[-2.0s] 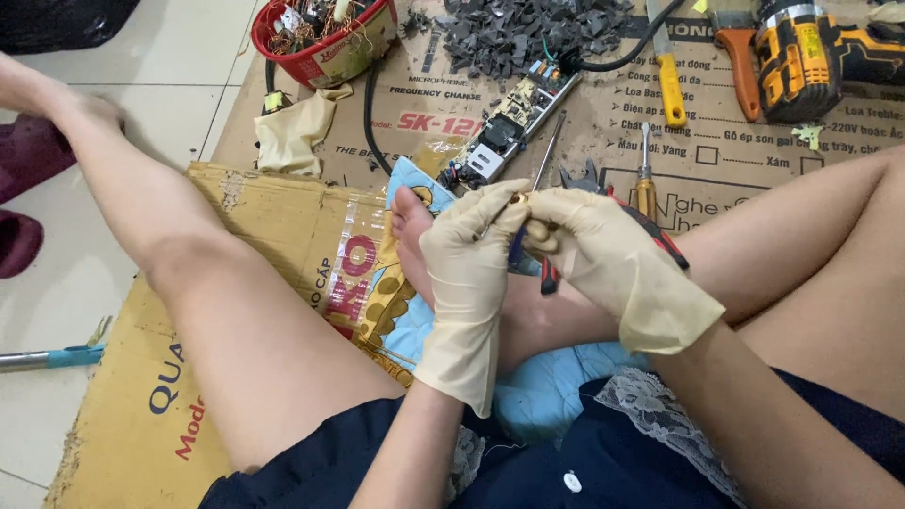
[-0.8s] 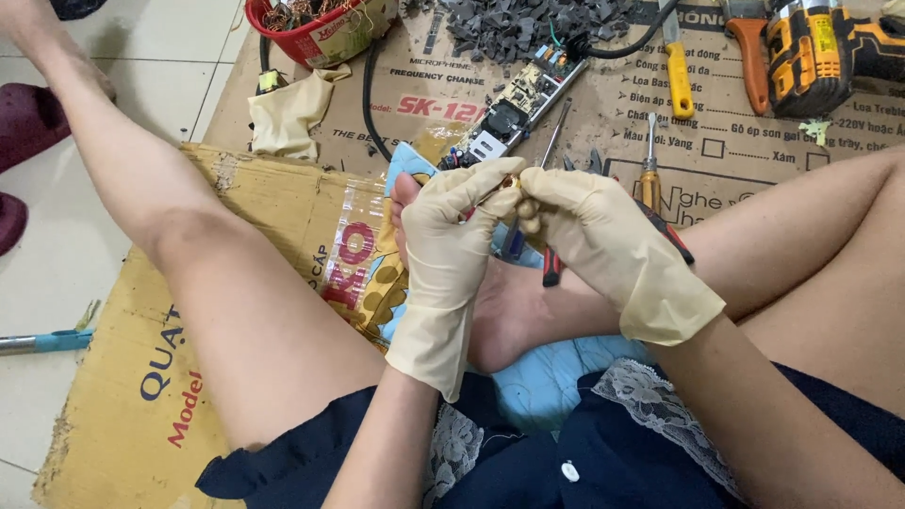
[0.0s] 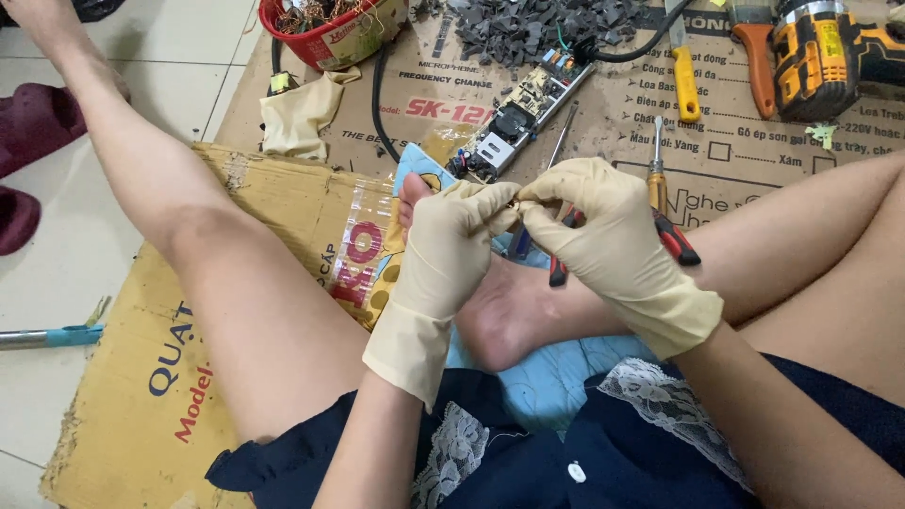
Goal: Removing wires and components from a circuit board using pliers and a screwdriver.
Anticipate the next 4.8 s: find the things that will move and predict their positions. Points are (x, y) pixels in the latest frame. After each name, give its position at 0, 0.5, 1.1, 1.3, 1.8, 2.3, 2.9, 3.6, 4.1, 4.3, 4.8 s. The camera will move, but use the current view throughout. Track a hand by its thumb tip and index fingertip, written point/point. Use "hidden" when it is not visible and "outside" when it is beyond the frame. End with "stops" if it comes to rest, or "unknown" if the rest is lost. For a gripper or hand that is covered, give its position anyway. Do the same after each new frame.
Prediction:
small copper wire coil: (515, 204) (511, 197) (541, 175) (530, 180) (523, 206) (532, 211) (531, 188) (541, 192) (543, 193) (516, 175) (502, 201)
left hand: (521, 217)/(520, 189) (513, 219)/(516, 182) (548, 188)/(542, 160) (540, 189)/(533, 161) (517, 220)/(525, 198) (519, 233)/(532, 206) (527, 204)/(533, 171) (555, 205)/(543, 186) (549, 208)/(546, 181) (525, 192)/(517, 163) (505, 216)/(514, 187)
right hand: (526, 205)/(526, 204) (516, 201)/(518, 204) (554, 186)/(546, 184) (549, 188)/(544, 186) (527, 219)/(536, 214) (543, 214)/(543, 210) (553, 196)/(544, 174) (564, 167)/(558, 188) (545, 197)/(538, 200) (556, 156)/(510, 201) (551, 233)/(542, 98)

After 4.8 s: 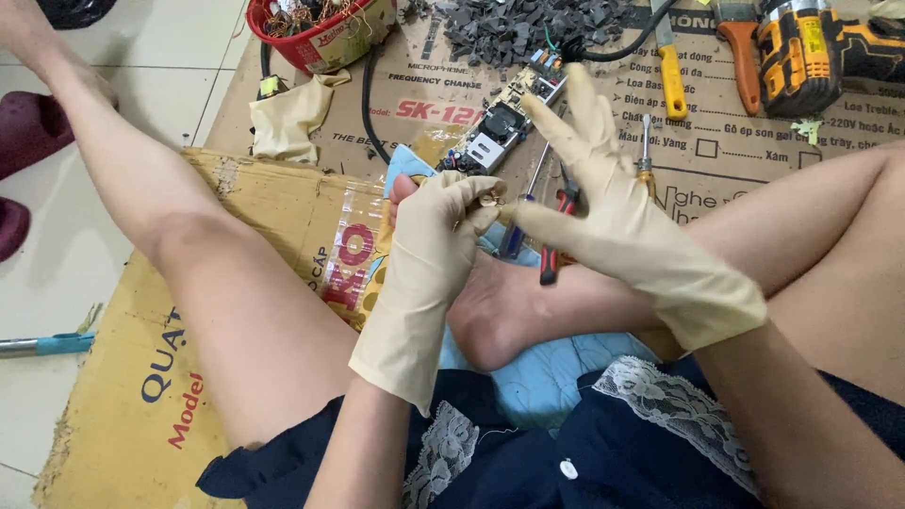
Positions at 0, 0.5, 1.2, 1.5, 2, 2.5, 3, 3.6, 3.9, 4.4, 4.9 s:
small copper wire coil: (489, 199) (491, 212) (500, 192) (494, 209) (473, 177) (505, 182) (507, 179) (522, 187) (520, 192) (490, 196) (502, 193)
left hand: (492, 214)/(501, 185) (485, 214)/(475, 219) (504, 205)/(499, 184) (500, 207)/(484, 201) (486, 187)/(478, 159) (518, 194)/(503, 170) (520, 191)/(506, 168) (530, 198)/(523, 171) (525, 207)/(517, 182) (487, 207)/(487, 183) (497, 210)/(497, 190)
right hand: (537, 231)/(525, 96) (502, 215)/(512, 214) (517, 195)/(512, 187) (498, 208)/(506, 201) (508, 213)/(512, 210) (518, 182)/(516, 186) (553, 151)/(550, 153) (542, 201)/(522, 198) (532, 194)/(517, 192) (512, 206)/(513, 166) (522, 193)/(517, 180)

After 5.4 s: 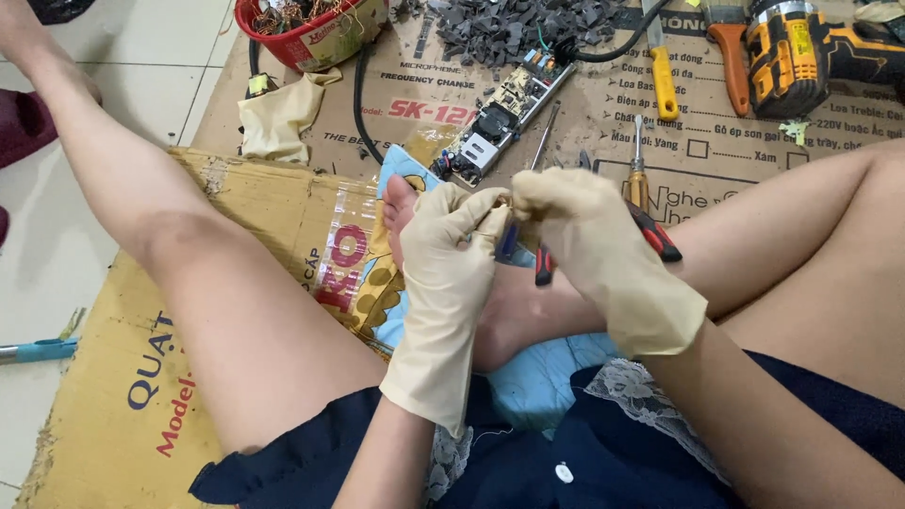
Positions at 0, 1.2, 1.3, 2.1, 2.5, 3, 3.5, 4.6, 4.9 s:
small copper wire coil: (506, 205) (494, 196) (474, 194) (493, 197) (495, 204) (484, 189) (485, 207) (483, 214) (493, 210)
left hand: (500, 213)/(500, 193) (497, 209)/(497, 182) (475, 210)/(474, 182) (492, 213)/(490, 197) (501, 209)/(495, 201) (493, 200)/(483, 179) (498, 217)/(488, 194) (483, 226)/(479, 227) (487, 221)/(482, 220)
right hand: (541, 177)/(532, 185) (501, 208)/(493, 209) (509, 205)/(504, 190) (525, 181)/(511, 185) (528, 164)/(530, 169) (504, 192)/(497, 211) (488, 195)/(500, 218) (526, 201)/(506, 185) (514, 214)/(500, 200)

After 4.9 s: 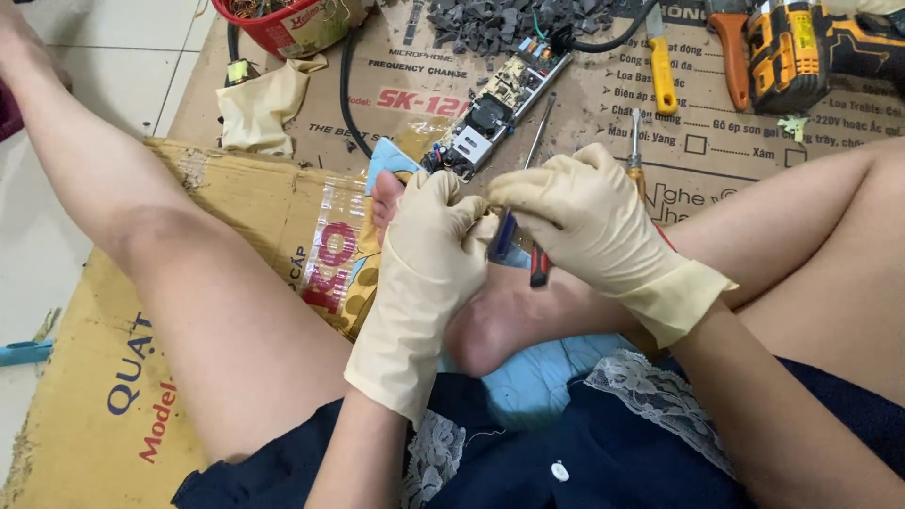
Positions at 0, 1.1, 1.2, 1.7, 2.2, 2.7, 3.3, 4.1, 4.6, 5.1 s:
small copper wire coil: (492, 209) (497, 184) (495, 191) (481, 184) (471, 188) (489, 216) (506, 207) (498, 242) (505, 224) (519, 228)
left hand: (485, 220)/(481, 219) (498, 199)/(497, 175) (490, 199)/(489, 175) (481, 192)/(477, 168) (474, 199)/(473, 179) (489, 225)/(487, 219) (512, 218)/(489, 241) (497, 250)/(477, 263) (514, 230)/(490, 249) (518, 237)/(526, 231)
right hand: (513, 213)/(499, 198) (497, 191)/(490, 196) (492, 194)/(492, 200) (504, 220)/(497, 222) (489, 218)/(480, 216) (508, 206)/(491, 187) (506, 196)/(516, 164) (513, 244)/(520, 236) (503, 185)/(477, 194) (550, 164)/(548, 146)

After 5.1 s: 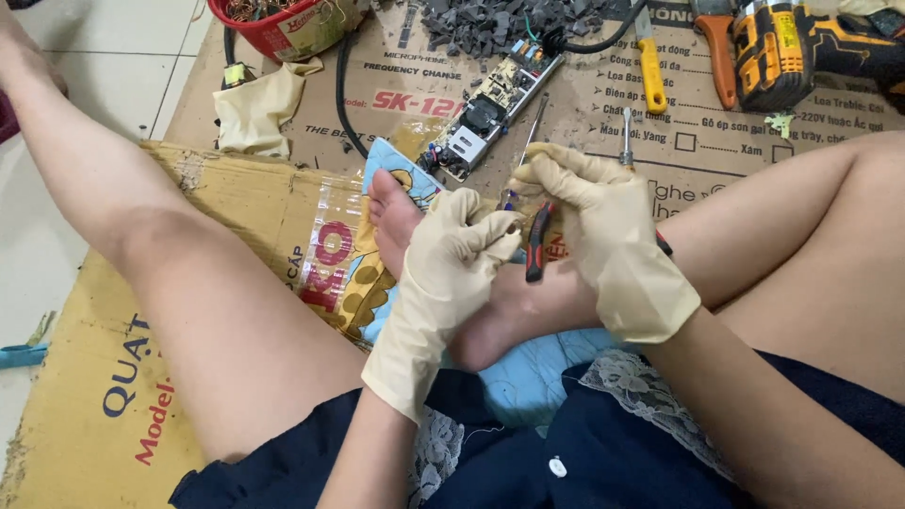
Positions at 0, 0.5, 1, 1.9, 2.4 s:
small copper wire coil: (512, 226) (475, 210) (476, 200) (483, 210) (500, 196)
left hand: (511, 235)/(518, 229) (473, 217)/(471, 223) (482, 212)/(481, 194) (469, 208)/(464, 215) (498, 212)/(502, 207)
right hand: (541, 164)/(539, 147) (495, 200)/(493, 204) (483, 226)/(478, 212) (501, 219)/(481, 200) (517, 197)/(513, 188)

